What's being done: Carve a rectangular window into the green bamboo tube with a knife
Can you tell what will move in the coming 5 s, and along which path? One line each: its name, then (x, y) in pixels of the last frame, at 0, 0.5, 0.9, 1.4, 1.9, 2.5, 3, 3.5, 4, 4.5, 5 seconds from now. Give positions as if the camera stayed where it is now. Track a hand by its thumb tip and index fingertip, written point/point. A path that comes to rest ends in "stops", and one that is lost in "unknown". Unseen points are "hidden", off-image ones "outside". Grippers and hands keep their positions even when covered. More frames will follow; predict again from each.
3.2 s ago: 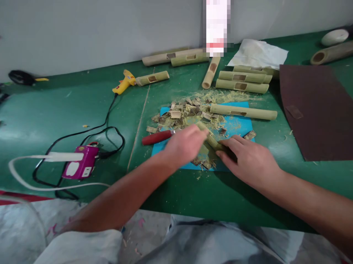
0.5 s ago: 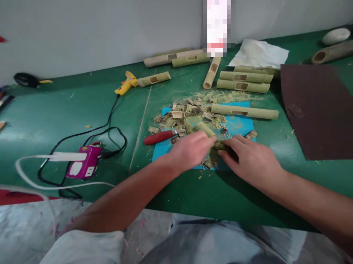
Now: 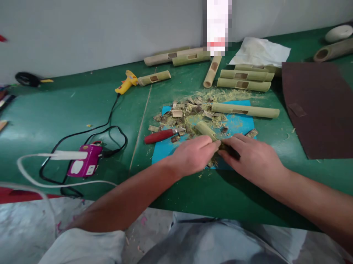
small dark sandpaper piece: hidden hidden hidden hidden hidden (207, 132) (214, 139) (217, 141) (215, 135) (216, 138) (199, 133)
left hand: (209, 139)/(212, 136) (210, 138)/(212, 136) (208, 139)/(210, 137) (207, 137)/(208, 135) (207, 138)/(211, 134) (206, 138)/(210, 132) (210, 145)/(211, 131) (209, 144)/(211, 130) (210, 142)/(210, 127) (211, 144)/(212, 131) (204, 133)/(208, 128)

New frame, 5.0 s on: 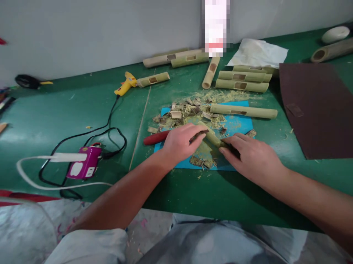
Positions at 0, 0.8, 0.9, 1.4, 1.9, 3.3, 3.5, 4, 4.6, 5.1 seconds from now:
small dark sandpaper piece: (197, 135) (193, 132) (192, 131) (194, 132) (201, 132) (192, 134) (190, 135) (192, 132) stops
left hand: (203, 134)/(206, 130) (202, 132)/(204, 128) (201, 130)/(204, 127) (202, 132)/(203, 130) (204, 135)/(206, 131) (201, 130)/(204, 129) (200, 131)/(202, 129) (202, 132)/(204, 128) (200, 131)/(200, 126) (202, 133)/(198, 130)

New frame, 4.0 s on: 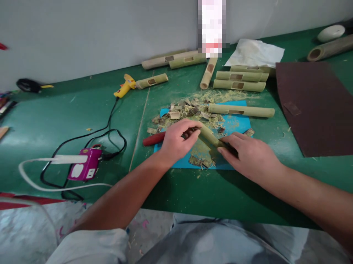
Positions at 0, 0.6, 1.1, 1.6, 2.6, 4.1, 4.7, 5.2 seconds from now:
green bamboo tube: (217, 142) (218, 142) (217, 143) (218, 143) (218, 143) (221, 140) (222, 137) (223, 136)
left hand: (200, 132)/(202, 128) (199, 131)/(198, 126) (200, 133)/(197, 130) (196, 130)/(195, 124) (193, 126)/(195, 123) (195, 128)/(196, 125) stops
right hand: (222, 148)/(223, 146) (221, 148)/(223, 146) (221, 148)/(224, 146) (221, 148)/(224, 147) (221, 148)/(224, 147) (228, 145)/(224, 135) (227, 141)/(229, 135) (227, 142)/(228, 133)

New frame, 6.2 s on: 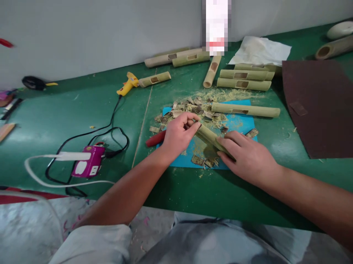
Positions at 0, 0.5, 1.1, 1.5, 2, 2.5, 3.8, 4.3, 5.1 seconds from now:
small dark sandpaper piece: (191, 123) (193, 128) (191, 125) (194, 129) (188, 123) (191, 126) (201, 124) hidden hidden
left hand: (199, 125)/(200, 121) (199, 126)/(203, 115) (200, 127)/(204, 111) (202, 127)/(205, 105) (197, 121)/(197, 119) (198, 126)/(202, 122) (209, 133)/(209, 134) (213, 138)/(213, 138) (213, 139)/(212, 141)

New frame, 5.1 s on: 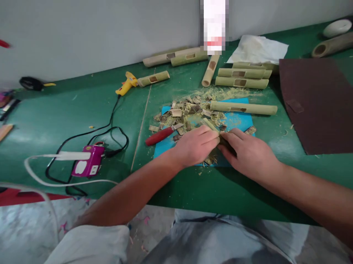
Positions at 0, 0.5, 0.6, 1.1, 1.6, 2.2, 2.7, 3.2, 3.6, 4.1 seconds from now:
left hand: (211, 137)/(210, 139) (212, 135)/(210, 137) (213, 136)/(212, 137) (211, 136)/(209, 137) (213, 138)/(214, 133) (211, 137)/(213, 133) (211, 137)/(213, 134) (210, 138)/(212, 133) (208, 134)/(209, 129) (206, 131)/(209, 128)

